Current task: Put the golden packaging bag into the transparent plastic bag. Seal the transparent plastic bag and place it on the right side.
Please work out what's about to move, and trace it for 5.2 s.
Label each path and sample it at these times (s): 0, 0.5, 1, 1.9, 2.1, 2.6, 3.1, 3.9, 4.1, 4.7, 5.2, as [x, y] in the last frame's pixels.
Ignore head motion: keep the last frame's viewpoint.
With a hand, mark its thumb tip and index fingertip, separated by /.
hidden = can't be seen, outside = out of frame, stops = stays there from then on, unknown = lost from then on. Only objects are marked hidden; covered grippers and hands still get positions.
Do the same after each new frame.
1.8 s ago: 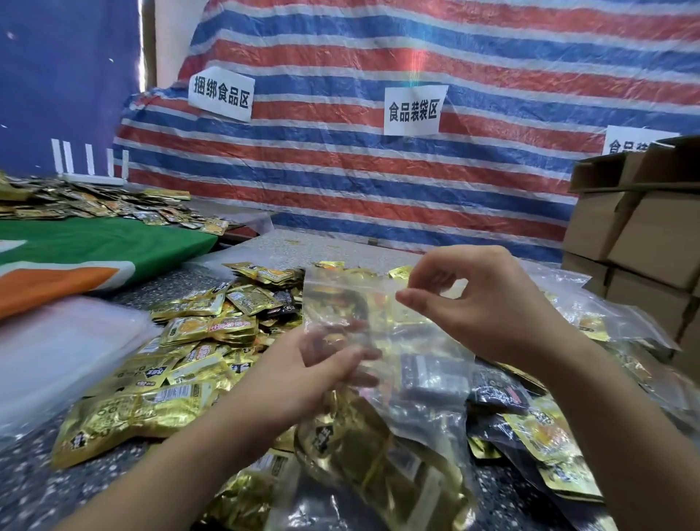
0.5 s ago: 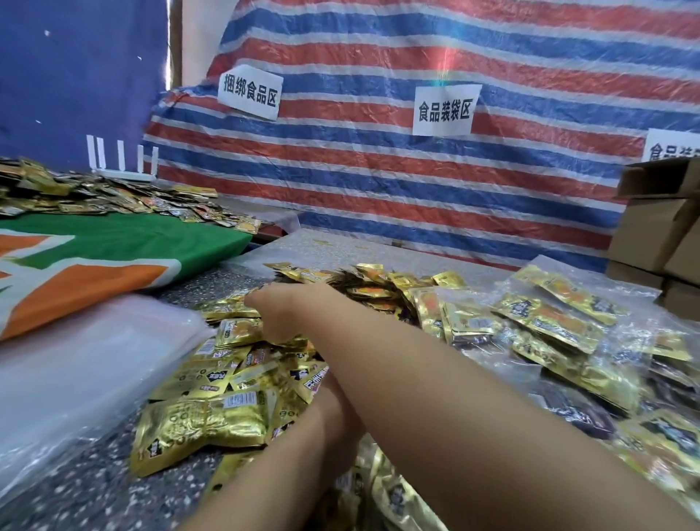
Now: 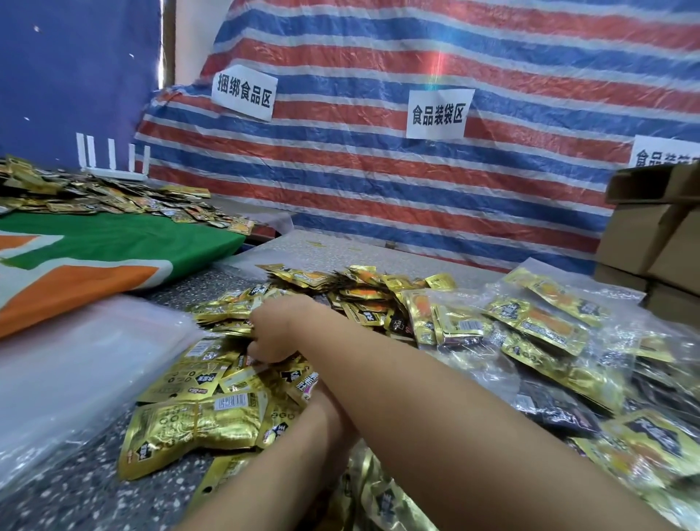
clear zip bag with golden packets: hidden [441, 454] [456, 442] [458, 442] [457, 445] [454, 447] [455, 450] [456, 458] [450, 451] [459, 454] [449, 444]
banded golden packet bundle: [235, 326] [337, 244] [511, 264] [471, 293] [481, 282] [469, 296] [477, 306] [436, 330] [440, 322] [440, 373] [430, 398]
right hand: [249, 342]/[264, 332] [344, 240]/[336, 253] [531, 260]/[497, 258] [493, 290]/[465, 277] [497, 276]/[474, 262] [482, 284]/[460, 273] [501, 296]/[474, 288] [451, 322]/[430, 314] [452, 315]/[436, 307] [458, 369]/[455, 378] [440, 339]/[460, 372]

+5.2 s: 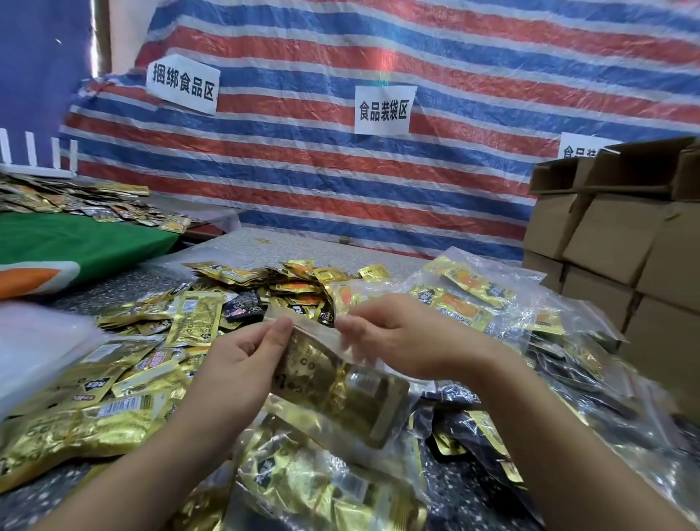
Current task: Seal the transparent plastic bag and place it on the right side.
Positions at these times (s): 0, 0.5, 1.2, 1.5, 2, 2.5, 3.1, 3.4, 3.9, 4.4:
clear zip bag with golden packets: [331, 427] [339, 412] [357, 377] [355, 382] [354, 408] [351, 424] [357, 438] [357, 442] stops
banded golden packet bundle: [339, 385] [350, 365] [371, 361] [370, 371] [364, 413] [358, 431] [371, 440] [368, 442] [364, 445] [364, 446]
left hand: [284, 316]/[316, 329] [296, 319]/[317, 335] [327, 374]/[340, 361] [328, 358]/[335, 334] [288, 318]/[317, 334] [286, 325]/[298, 342] [303, 331]/[315, 343] [299, 339]/[313, 348] [298, 343]/[311, 355] [298, 339]/[317, 357]
right hand: [326, 325]/[349, 356] [353, 309]/[370, 337] [381, 260]/[391, 284] [373, 273]/[387, 292] [364, 301]/[378, 327] [363, 334]/[382, 350] [316, 330]/[325, 344] [307, 340]/[314, 351] stops

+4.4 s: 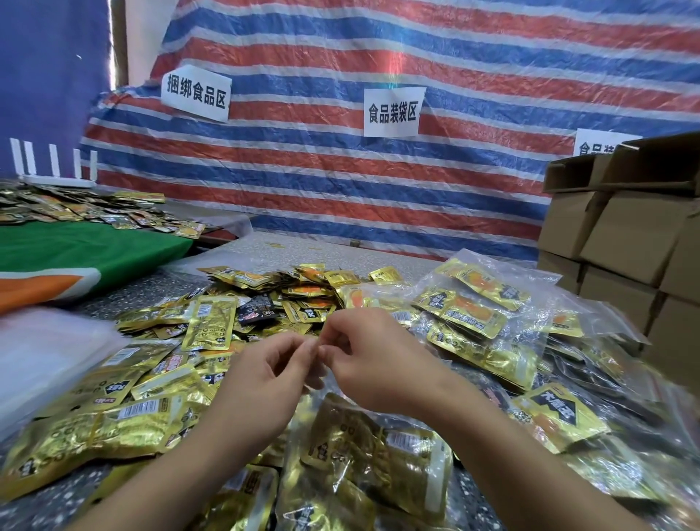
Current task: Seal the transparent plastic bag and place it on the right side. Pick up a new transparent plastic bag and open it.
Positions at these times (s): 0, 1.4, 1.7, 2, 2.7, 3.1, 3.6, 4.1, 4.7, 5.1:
clear zip bag with golden packets: [366, 449] [333, 427] [323, 422] [324, 420] [360, 392] [323, 362] [473, 257] [480, 281] [474, 274] [497, 283]
banded golden packet bundle: [377, 451] [339, 427] [331, 426] [333, 424] [371, 377] [329, 328] [464, 248] [472, 278] [466, 272] [488, 285]
left hand: [310, 342]/[330, 361] [267, 306]/[284, 328] [256, 302]/[275, 329] [255, 301]/[274, 328] [346, 390]/[340, 377] [304, 338]/[302, 338] [294, 316]/[301, 324] [294, 322]/[304, 330] [298, 325]/[309, 340] [293, 330]/[306, 349]
right hand: [317, 345]/[325, 360] [375, 332]/[390, 345] [387, 338]/[392, 346] [389, 332]/[395, 342] [400, 268]/[396, 279] [349, 318]/[356, 340] [499, 238]/[494, 261] [493, 273]/[503, 278] [478, 280]/[487, 279] [439, 289]/[436, 304]

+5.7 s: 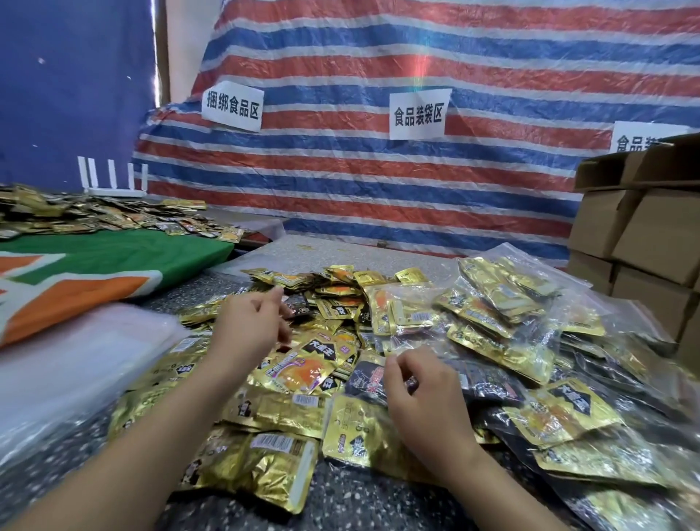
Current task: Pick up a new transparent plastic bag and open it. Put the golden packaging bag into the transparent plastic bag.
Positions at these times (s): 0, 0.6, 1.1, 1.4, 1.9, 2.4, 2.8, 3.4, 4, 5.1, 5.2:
clear zip bag: [87, 367] [63, 356] [122, 349] [373, 349] [370, 364] [399, 356] [391, 364] [383, 371] [389, 375] [396, 359] [400, 359]
left hand: [277, 286]/[290, 316] [157, 336]/[144, 351] [209, 289]/[211, 321] [359, 313]/[374, 327] [405, 378]/[426, 343] [390, 353]/[384, 367] [386, 364]/[377, 381] [391, 395]/[364, 394] [383, 373]/[377, 392] [385, 393]/[364, 390] [383, 391]/[360, 391]
right hand: [388, 357]/[391, 389] [395, 361]/[406, 396] [396, 359]/[408, 395] [406, 349]/[403, 383] [420, 320]/[411, 365] [403, 343]/[393, 357] [385, 355]/[376, 370] [376, 365]/[369, 380] [380, 357]/[389, 380] [443, 352]/[462, 368] [450, 347]/[463, 343]

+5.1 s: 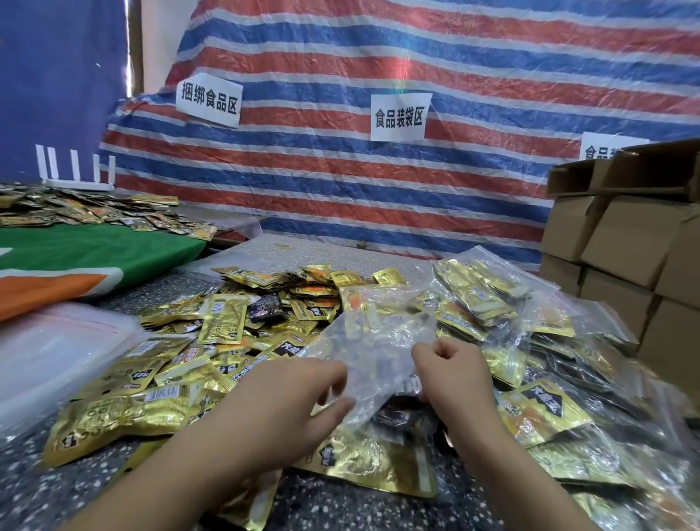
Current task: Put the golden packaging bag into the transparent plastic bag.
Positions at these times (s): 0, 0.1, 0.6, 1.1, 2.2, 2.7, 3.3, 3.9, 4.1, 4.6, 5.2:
clear zip bag: [366, 361] [371, 361] [374, 374] [373, 385] [317, 424] [323, 422] [324, 415] [367, 393] [374, 389] [348, 380] [345, 375]
golden packet bundle: [271, 356] [271, 356] [271, 356] [271, 356] [271, 356] [271, 356] [278, 347] [377, 252] [396, 263] [377, 327] [375, 358]
left hand: [357, 397]/[335, 395] [355, 395]/[331, 396] [335, 340]/[318, 361] [336, 350]/[316, 370] [311, 354]/[304, 373] [315, 358]/[299, 382] [314, 358]/[294, 383] [330, 354]/[316, 382] [333, 353]/[319, 374] [322, 335]/[315, 357] [319, 326]/[340, 349]
right hand: [418, 354]/[437, 370] [425, 349]/[437, 344] [441, 332]/[433, 358] [422, 292]/[425, 346] [258, 308]/[268, 299] [268, 325]/[299, 321] [276, 320]/[294, 322] [395, 242]/[383, 249] [414, 262]/[401, 255] [389, 331]/[368, 301] [379, 354]/[363, 348]

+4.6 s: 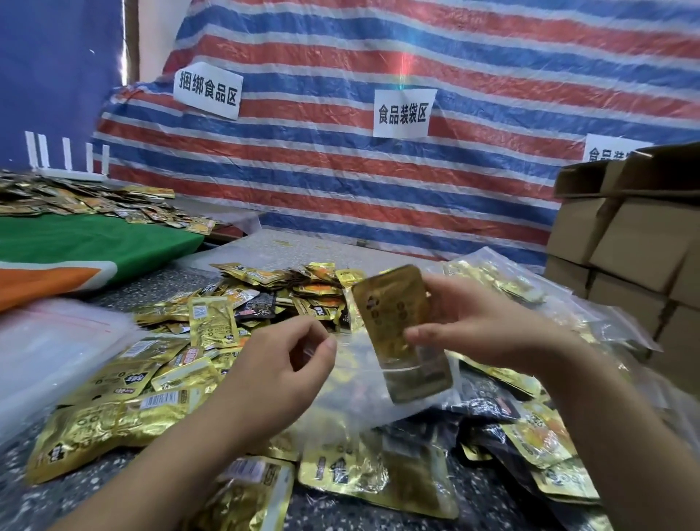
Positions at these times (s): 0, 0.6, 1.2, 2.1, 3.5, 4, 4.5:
clear zip bag: [366, 389] [364, 384] [365, 357] [388, 447] [382, 448] [382, 450] [375, 451]
golden packet bundle: [401, 333] [402, 364] [377, 397] [312, 474] [301, 475] [299, 478] [293, 482]
left hand: [337, 339]/[330, 363] [336, 330]/[357, 354] [296, 279]/[334, 298] [362, 392]/[362, 431] [367, 391]/[370, 419] [365, 397]/[365, 425] [365, 398]/[367, 426]
right hand: [408, 336]/[386, 303] [398, 361]/[382, 354] [382, 312]/[388, 320] [366, 318]/[368, 329] [300, 368]/[287, 355] [296, 369]/[294, 358] [313, 331]/[296, 353]

